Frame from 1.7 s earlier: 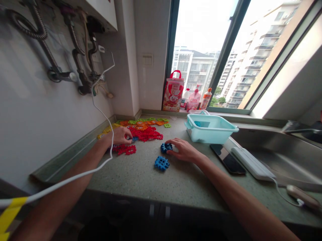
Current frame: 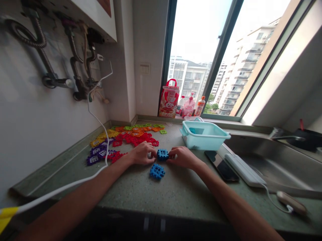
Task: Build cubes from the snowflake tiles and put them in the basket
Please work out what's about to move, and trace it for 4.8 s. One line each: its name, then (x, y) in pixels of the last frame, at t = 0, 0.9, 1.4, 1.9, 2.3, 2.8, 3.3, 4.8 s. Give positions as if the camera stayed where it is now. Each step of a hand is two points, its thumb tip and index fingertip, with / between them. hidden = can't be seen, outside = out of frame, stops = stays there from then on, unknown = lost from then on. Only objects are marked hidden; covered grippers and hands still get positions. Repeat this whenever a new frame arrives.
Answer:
left hand: (154, 159)/(154, 159) (155, 156)/(156, 157) (156, 157)/(156, 156) (155, 157)/(156, 157) (156, 156)/(156, 158) (149, 164)/(156, 163) (153, 175)/(156, 167) (152, 172)/(152, 171)
right hand: (169, 161)/(169, 160) (169, 154)/(167, 154) (171, 152)/(168, 153) (171, 153)/(167, 154) (170, 152)/(167, 152) (154, 180)/(157, 161) (161, 176)/(160, 168) (171, 173)/(171, 173)

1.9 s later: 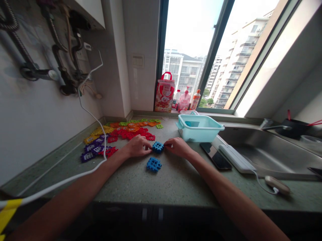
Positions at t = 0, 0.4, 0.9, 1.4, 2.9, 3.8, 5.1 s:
left hand: (151, 151)/(152, 151) (152, 150)/(152, 151) (145, 158)/(152, 156) (149, 168)/(152, 161) (149, 165)/(149, 164) (150, 161)/(150, 161) (150, 150)/(153, 149)
right hand: (166, 146)/(163, 147) (166, 145)/(163, 145) (150, 173)/(153, 155) (158, 168)/(156, 161) (167, 165)/(167, 165) (167, 160)/(167, 164) (164, 150)/(164, 150)

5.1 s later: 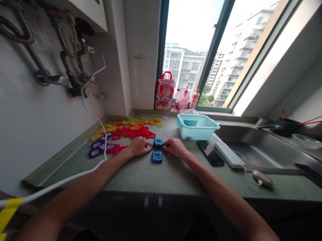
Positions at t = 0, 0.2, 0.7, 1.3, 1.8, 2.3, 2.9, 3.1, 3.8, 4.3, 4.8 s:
stack of blue snowflake tiles: (158, 144) (158, 143) (158, 143) (158, 143) (158, 143) (158, 143) (158, 142) (157, 143) (156, 143) (158, 140) (155, 153)
left hand: (151, 148)/(153, 147) (151, 148)/(153, 147) (151, 147)/(152, 147) (151, 147)/(150, 148) (151, 147)/(149, 148) (150, 148)/(149, 148) (145, 143)/(144, 144) stops
right hand: (163, 147)/(164, 148) (163, 147)/(163, 148) (165, 147)/(165, 148) (165, 147)/(166, 149) (164, 147)/(166, 148) (165, 148)/(166, 150) (160, 148)/(154, 134) (159, 150)/(153, 135) (158, 149)/(151, 135) (159, 148)/(151, 133) (157, 161)/(147, 144)

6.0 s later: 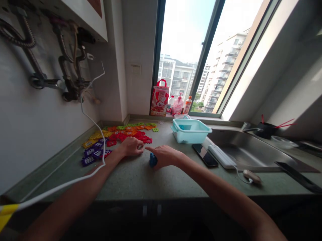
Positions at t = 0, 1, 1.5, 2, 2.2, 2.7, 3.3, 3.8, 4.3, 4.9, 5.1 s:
left hand: (142, 149)/(142, 149) (149, 165)/(149, 164) (148, 165)/(149, 165) (149, 165)/(148, 164) (149, 166)/(151, 165) (150, 165)/(150, 164) (150, 166)/(150, 165) (149, 164)/(147, 164) (149, 159)/(151, 160) stops
right hand: (154, 170)/(145, 148) (161, 167)/(161, 168) (162, 166)/(161, 168) stops

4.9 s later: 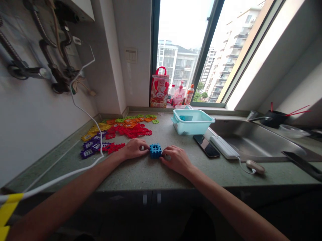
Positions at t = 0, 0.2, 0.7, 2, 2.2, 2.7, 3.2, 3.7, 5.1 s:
left hand: (148, 151)/(150, 151) (148, 151)/(149, 151) (147, 151)/(148, 151) (147, 152)/(148, 151) (147, 152)/(148, 151) (141, 145)/(141, 145) stops
right hand: (162, 158)/(162, 157) (162, 157)/(162, 157) (162, 157)/(162, 158) (162, 157)/(160, 159) (162, 158)/(160, 159) (157, 158)/(146, 139) (156, 161)/(142, 146) (155, 162)/(145, 151) (187, 117)/(191, 116)

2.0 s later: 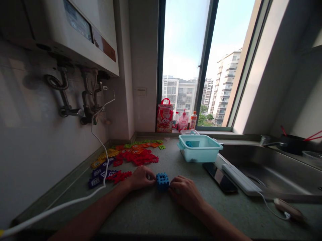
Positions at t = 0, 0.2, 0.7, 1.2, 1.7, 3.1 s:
left hand: (155, 182)/(155, 182) (155, 182)/(156, 182) (149, 174)/(149, 174) stops
right hand: (171, 189)/(169, 192) (171, 191)/(169, 192) (166, 191)/(154, 168) (165, 195)/(149, 175) (164, 196)/(152, 181) (194, 143)/(198, 142)

